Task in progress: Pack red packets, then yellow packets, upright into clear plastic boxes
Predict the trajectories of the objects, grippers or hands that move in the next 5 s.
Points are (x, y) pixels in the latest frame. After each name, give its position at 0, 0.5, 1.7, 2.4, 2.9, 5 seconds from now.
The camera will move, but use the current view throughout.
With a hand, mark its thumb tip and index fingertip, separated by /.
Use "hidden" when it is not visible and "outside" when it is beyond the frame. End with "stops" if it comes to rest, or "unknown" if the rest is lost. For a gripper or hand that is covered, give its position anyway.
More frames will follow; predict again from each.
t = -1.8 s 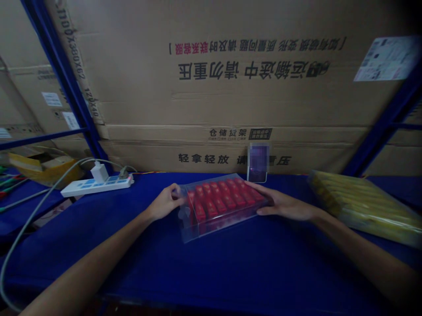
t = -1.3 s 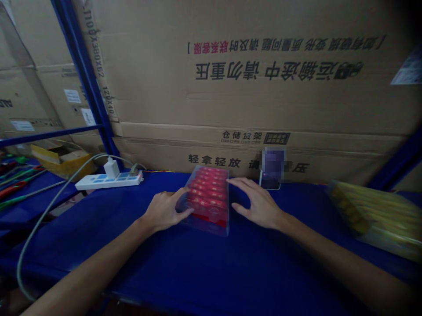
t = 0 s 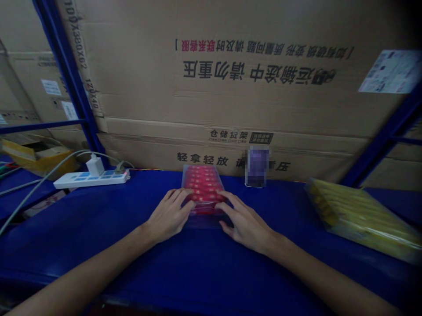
left hand: (186, 210)/(194, 206) (190, 224)/(196, 209) (193, 211)/(194, 207) (194, 215)/(195, 209) (191, 210)/(193, 210) unknown
right hand: (224, 222)/(216, 210) (224, 228)/(219, 214) (222, 212)/(218, 210) (225, 212)/(218, 213) (222, 213)/(218, 213) (221, 212)/(213, 200)

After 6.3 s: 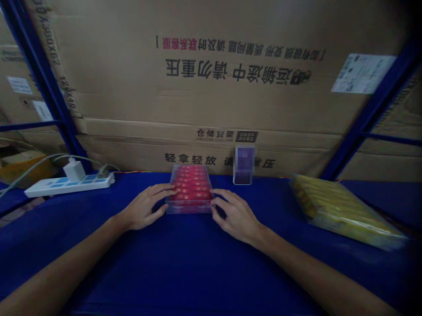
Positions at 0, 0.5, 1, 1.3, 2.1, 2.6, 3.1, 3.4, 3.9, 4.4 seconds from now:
clear plastic box: (190, 189) (191, 191) (189, 192) (189, 191) (188, 199) (168, 184) (87, 188) (91, 158) (129, 110) (130, 129)
bunch of red packets: (191, 186) (191, 188) (191, 189) (191, 189) (191, 193) (172, 180) (86, 198) (80, 203) (96, 210) (124, 197)
left hand: (169, 206)/(179, 195) (173, 206)/(179, 195) (174, 208)/(180, 195) (173, 205)/(180, 195) (163, 188)/(168, 189) (147, 199)/(155, 183) (52, 212)/(57, 191) (43, 218)/(56, 198) (72, 248)/(64, 203) (104, 208)/(100, 184)
right hand: (215, 211)/(211, 209) (214, 213)/(209, 211) (214, 221)/(210, 217) (212, 213)/(208, 212) (219, 206)/(218, 207) (184, 196)/(187, 175) (97, 216)/(112, 187) (93, 193)/(112, 170) (126, 157)/(146, 136) (125, 172)/(142, 151)

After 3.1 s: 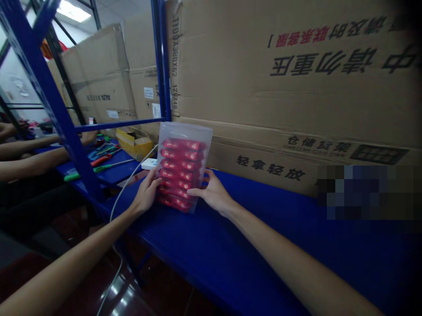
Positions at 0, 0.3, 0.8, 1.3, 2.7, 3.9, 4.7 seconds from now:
clear plastic box: (181, 167) (193, 144) (233, 103) (229, 122) (140, 196) stops
clear plastic box: hidden hidden hidden hidden hidden (305, 198) (307, 123)
bunch of red packets: (180, 174) (177, 177) (185, 185) (200, 181) (202, 176) stops
bunch of yellow packets: hidden hidden hidden hidden hidden (302, 193) (267, 172)
left hand: (162, 178)/(163, 164) (158, 180)/(161, 169) (172, 208)/(169, 174) (189, 186)/(185, 165) (351, 267)/(361, 274) (283, 249)/(280, 246) (260, 212)/(256, 212)
right hand: (189, 191)/(198, 171) (191, 172)/(202, 156) (219, 147)/(237, 129) (222, 161)/(234, 144) unknown

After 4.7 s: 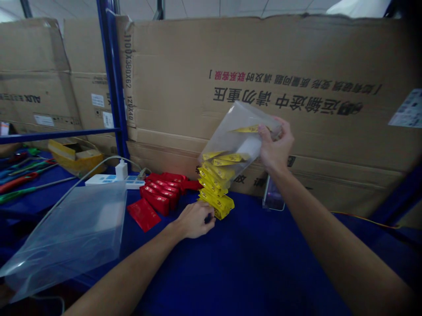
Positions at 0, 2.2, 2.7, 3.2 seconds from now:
clear plastic box: (239, 143) (336, 260) (309, 253) (284, 247)
bunch of yellow packets: (218, 183) (213, 192) stops
yellow packet: hidden (257, 211) (241, 261) (232, 247)
left hand: (215, 220)/(212, 221) (246, 211)/(253, 208) (224, 246)/(229, 242) (219, 230)/(218, 236)
right hand: (260, 127)/(269, 118) (361, 237)/(342, 222) unknown

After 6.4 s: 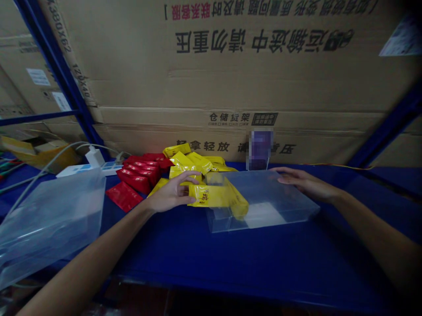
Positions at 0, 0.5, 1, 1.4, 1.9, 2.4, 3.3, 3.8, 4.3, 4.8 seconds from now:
yellow packet: (210, 196) (212, 199) (229, 207) (233, 202) stops
yellow packet: hidden hidden (176, 171) (176, 171) (179, 173) (184, 183) (182, 196) (193, 205) (192, 203) (199, 205)
left hand: (196, 202)/(201, 178) (197, 191)/(201, 184) (207, 195)/(205, 199) (209, 193)/(196, 199) (192, 187)/(192, 174) (190, 195)/(199, 184) (183, 176)/(190, 178) (193, 202)/(204, 198) (195, 193)/(203, 193) (201, 200)/(208, 195)

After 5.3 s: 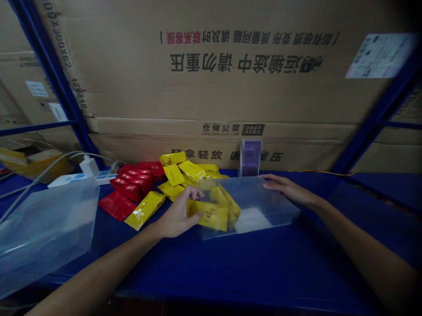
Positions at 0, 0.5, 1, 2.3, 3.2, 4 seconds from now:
yellow packet: (229, 200) (229, 200) (229, 200) (244, 208) (268, 193) (270, 195)
yellow packet: (223, 205) (223, 205) (223, 205) (233, 210) (262, 202) (263, 203)
yellow packet: (208, 215) (204, 217) (205, 218) (219, 217) (237, 214) (244, 212)
left hand: (202, 213)/(197, 203) (188, 209)/(191, 199) (188, 211)/(197, 205) (208, 219)/(222, 203) (267, 220)/(267, 191) (239, 209)/(262, 194)

